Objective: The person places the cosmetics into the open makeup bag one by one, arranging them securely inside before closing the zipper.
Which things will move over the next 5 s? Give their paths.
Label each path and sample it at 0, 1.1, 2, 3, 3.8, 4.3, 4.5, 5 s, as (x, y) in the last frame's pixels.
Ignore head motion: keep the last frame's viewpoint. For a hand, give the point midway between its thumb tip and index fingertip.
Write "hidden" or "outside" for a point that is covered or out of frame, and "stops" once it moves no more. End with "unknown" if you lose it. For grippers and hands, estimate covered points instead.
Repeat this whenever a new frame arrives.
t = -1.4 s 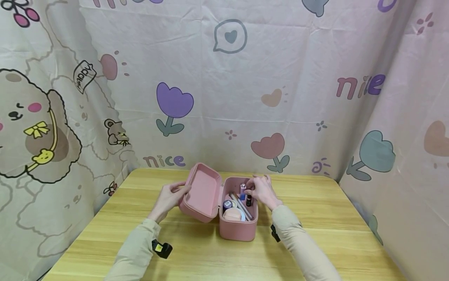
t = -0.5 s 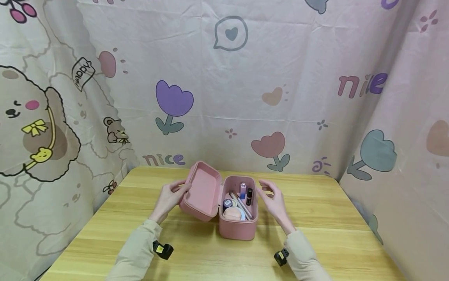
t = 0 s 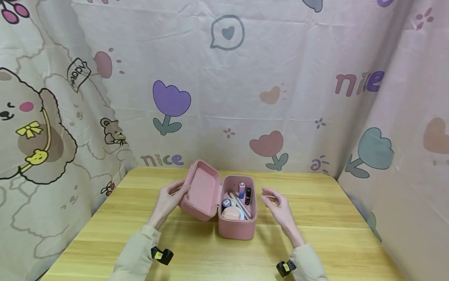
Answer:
pink makeup case with silver handle: (229, 206) (232, 203) (235, 201) (237, 202) stops
left hand: (182, 185) (194, 187) (214, 187) (216, 198) (218, 199) (218, 199) (217, 198) (213, 205)
right hand: (259, 196) (252, 205) (252, 202) stops

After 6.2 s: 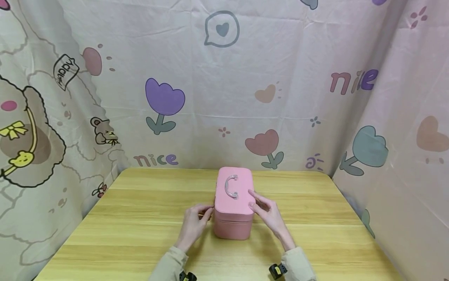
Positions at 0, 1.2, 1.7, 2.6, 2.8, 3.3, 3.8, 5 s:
left hand: (208, 210) (209, 228) (213, 231) (231, 234) (234, 234) (236, 234) (232, 233) (216, 195)

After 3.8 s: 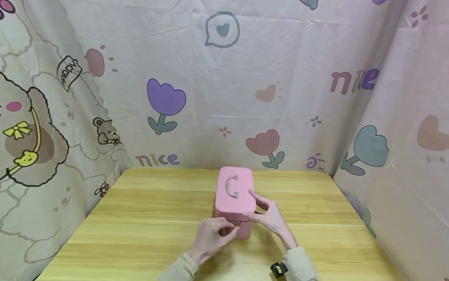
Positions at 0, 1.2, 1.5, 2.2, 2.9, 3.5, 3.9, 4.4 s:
left hand: (232, 232) (217, 194) (217, 196) unknown
right hand: (243, 203) (243, 203) (242, 203) (247, 217) (236, 234) (236, 232) stops

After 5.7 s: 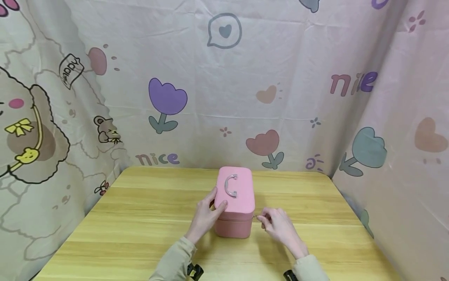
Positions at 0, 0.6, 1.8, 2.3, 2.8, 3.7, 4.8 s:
left hand: (216, 195) (213, 193) (209, 195) (207, 191) (206, 190) (211, 195) (209, 191)
right hand: (255, 223) (245, 227) (230, 230) (223, 229) (227, 226) (242, 223) (234, 225)

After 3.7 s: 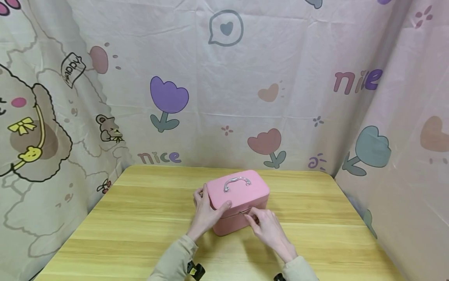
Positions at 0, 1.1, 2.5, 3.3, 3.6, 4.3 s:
left hand: (213, 194) (211, 190) (211, 190) (210, 190) (210, 188) (203, 187)
right hand: (244, 222) (235, 224) (267, 224) (264, 224) (260, 224) (250, 228)

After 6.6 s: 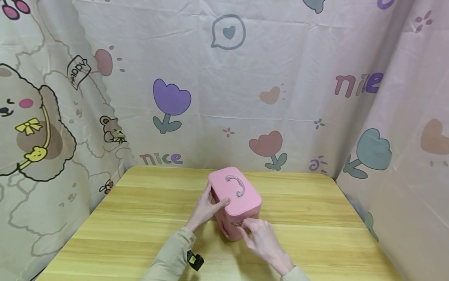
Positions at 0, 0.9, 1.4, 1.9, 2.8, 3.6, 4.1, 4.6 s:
right hand: (236, 233) (249, 229) (242, 229) (240, 229) (233, 231) (243, 232) (243, 233) (233, 231)

